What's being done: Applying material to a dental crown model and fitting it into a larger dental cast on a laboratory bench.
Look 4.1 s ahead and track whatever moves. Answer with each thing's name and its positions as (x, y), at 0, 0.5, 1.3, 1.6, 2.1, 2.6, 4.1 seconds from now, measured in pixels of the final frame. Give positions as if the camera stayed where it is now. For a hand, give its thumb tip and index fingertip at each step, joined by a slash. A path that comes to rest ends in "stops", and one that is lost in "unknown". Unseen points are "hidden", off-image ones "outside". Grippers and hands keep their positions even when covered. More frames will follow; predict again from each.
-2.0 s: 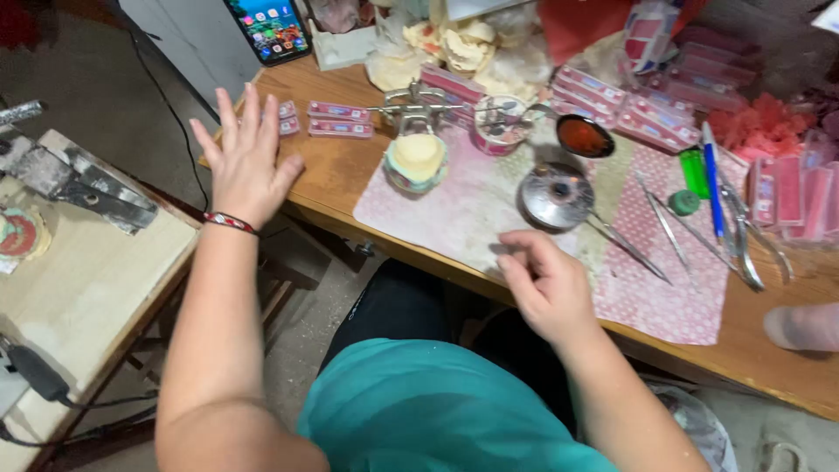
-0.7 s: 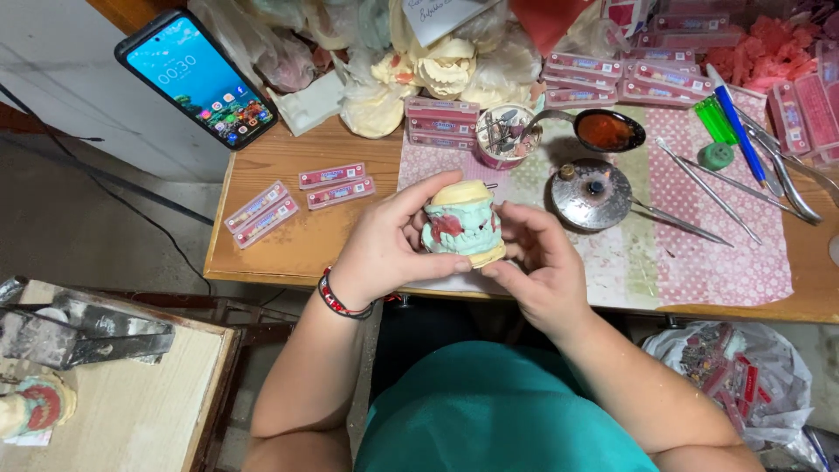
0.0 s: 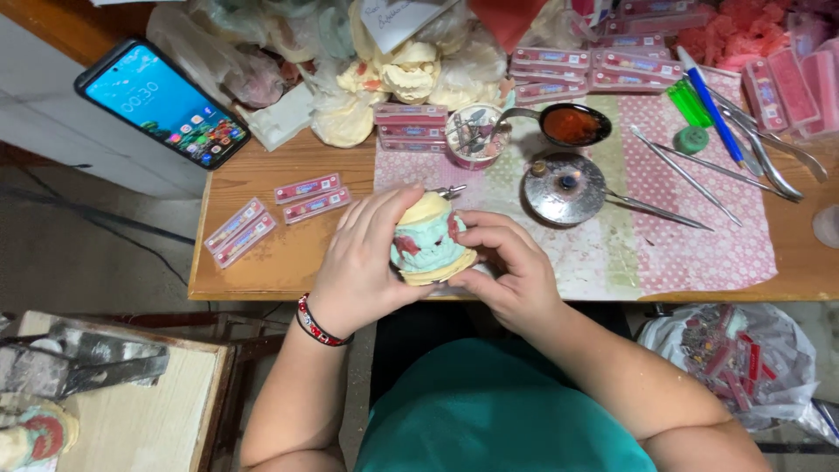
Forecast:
dental cast on metal articulator: (430, 240) (388, 226) (322, 273) (403, 247) (432, 241) (438, 231) (443, 240)
metal wax spatula: (659, 211) (659, 211) (659, 211) (648, 216) (658, 234) (624, 200) (625, 187)
left hand: (441, 285)/(419, 190) (419, 262)/(352, 182) (369, 306)/(277, 231) (440, 282)/(375, 205) (460, 276)/(395, 201) (465, 264)/(402, 192) (460, 273)/(424, 195)
right hand: (448, 277)/(460, 236) (628, 221)/(630, 208) (507, 296)/(492, 288) (684, 231)/(670, 233) (612, 236)/(651, 219) (565, 223)/(623, 197) (645, 182)/(632, 178)

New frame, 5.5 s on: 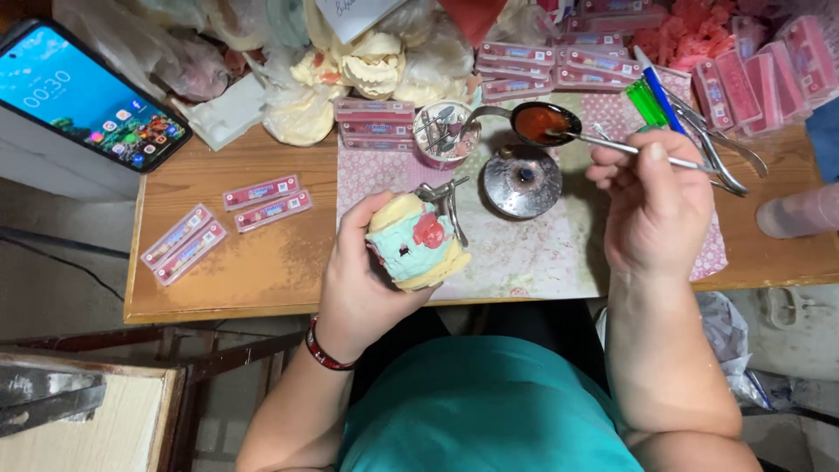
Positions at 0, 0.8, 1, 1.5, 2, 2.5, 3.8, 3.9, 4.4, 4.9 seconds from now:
dental cast on metal articulator: (416, 243) (434, 236) (434, 235) (434, 235) (436, 236) (429, 235) (441, 260) (441, 262) stops
metal wax spatula: (629, 149) (554, 221) (548, 229) (557, 219) (567, 212) (606, 170) (607, 171) (584, 193) (544, 232) (554, 236)
left hand: (438, 278)/(384, 198) (451, 268)/(403, 193) (449, 270)/(401, 192) (445, 276)/(406, 192) (447, 275)/(411, 194) (446, 272)/(401, 189) (461, 315)/(419, 211) stops
right hand: (654, 140)/(636, 142) (578, 212)/(561, 210) (565, 226)/(550, 221) (565, 219)/(564, 212) (564, 215)/(558, 208) (618, 165)/(602, 163) (633, 162)/(617, 162) (606, 186)/(584, 186) (549, 236)/(538, 228) (557, 239)/(547, 233)

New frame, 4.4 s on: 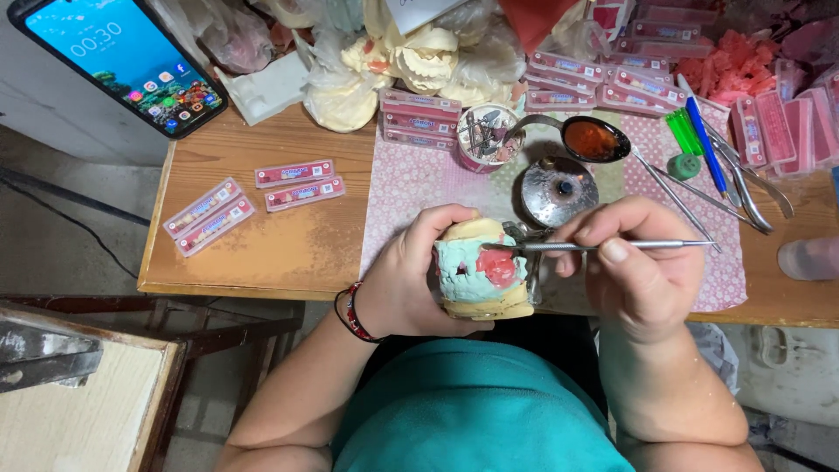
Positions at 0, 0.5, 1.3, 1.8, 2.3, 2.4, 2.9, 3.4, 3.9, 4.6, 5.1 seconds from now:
metal wax spatula: (598, 245) (607, 250) (679, 167) (595, 233) (593, 252) (594, 251) (598, 253) (601, 252) (594, 255) (603, 227) (563, 227)
left hand: (491, 325)/(468, 214) (492, 324)/(468, 213) (486, 312)/(460, 206) (488, 318)/(462, 208) (487, 317)/(460, 206) (489, 316)/(460, 206) (488, 315)/(459, 204) (492, 318)/(457, 203) (489, 314)/(454, 201) (488, 310)/(461, 208) (490, 304)/(470, 218)
right hand: (606, 249)/(590, 240) (612, 254)/(597, 246) (693, 153)/(670, 156) (619, 229)/(592, 226) (608, 260)/(586, 248) (609, 258)/(587, 248) (616, 262)/(595, 251) (624, 257)/(596, 249) (617, 265)/(590, 255) (585, 240)/(583, 232) (515, 244)/(552, 232)

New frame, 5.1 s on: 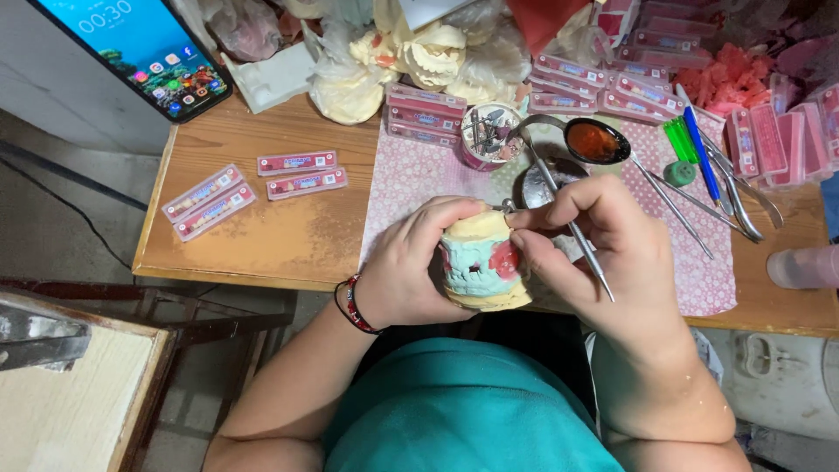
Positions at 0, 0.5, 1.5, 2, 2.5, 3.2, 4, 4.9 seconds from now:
dental cast on metal articulator: (482, 261) (479, 262) (467, 240) (466, 236) (488, 223) (491, 213) (502, 234) (502, 249)
metal wax spatula: (569, 220) (556, 218) (703, 144) (636, 207) (640, 207) (665, 198) (656, 198) (611, 243)
left hand: (491, 297)/(475, 210) (490, 292)/(480, 212) (479, 278)/(445, 188) (488, 273)/(441, 193) (506, 248)/(498, 180) (487, 242)/(488, 174) (479, 282)/(501, 194) (478, 294)/(510, 204)
right hand: (521, 236)/(558, 225) (525, 233)/(547, 230) (678, 124)/(695, 130) (641, 198)/(619, 191) (662, 196)/(623, 194) (684, 189)/(665, 190) (686, 189)/(662, 189) (621, 247)/(603, 240)

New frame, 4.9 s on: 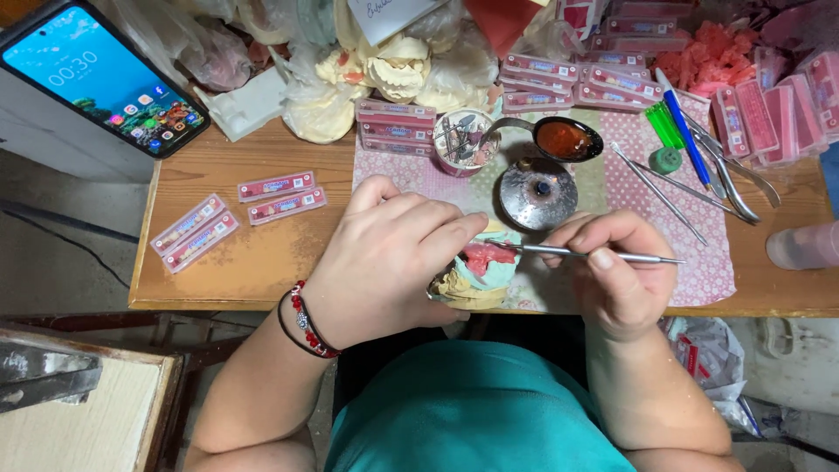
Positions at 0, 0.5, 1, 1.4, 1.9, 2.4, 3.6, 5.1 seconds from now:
dental cast on metal articulator: (477, 265) (479, 254) (480, 255) (478, 257) (475, 257) (474, 242) stops
metal wax spatula: (586, 252) (645, 164) (627, 206) (601, 240) (630, 211) (622, 198) stops
left hand: (460, 311)/(479, 221) (464, 306)/(475, 214) (463, 298)/(476, 214) (454, 298)/(475, 217) (465, 296)/(472, 217) (482, 295)/(464, 205) stops
right hand: (595, 256)/(579, 249) (661, 152)/(638, 156) (657, 196)/(623, 203) (622, 237)/(602, 231) (676, 201)/(625, 199) (636, 185)/(617, 190) stops

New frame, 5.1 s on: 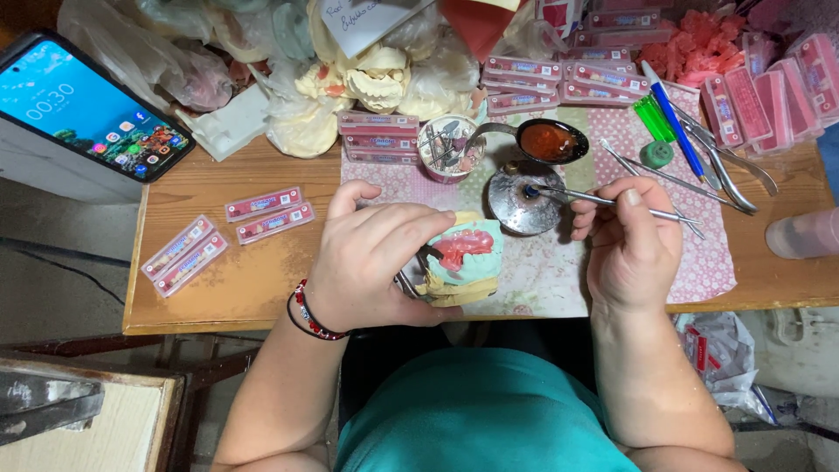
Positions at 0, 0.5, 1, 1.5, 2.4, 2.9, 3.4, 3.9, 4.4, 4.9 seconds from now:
metal wax spatula: (611, 202) (610, 203) (609, 202) (611, 203) (563, 244) (567, 245) (565, 243) (567, 242) (572, 244) (564, 251)
right hand: (627, 191)/(610, 196) (626, 191)/(609, 195) (627, 191)/(608, 196) (628, 194)/(609, 195) (574, 244)/(554, 237) (577, 240)/(557, 236) (573, 236)/(556, 235) (578, 235)/(560, 232) (589, 235)/(565, 237) (575, 248)/(552, 243)

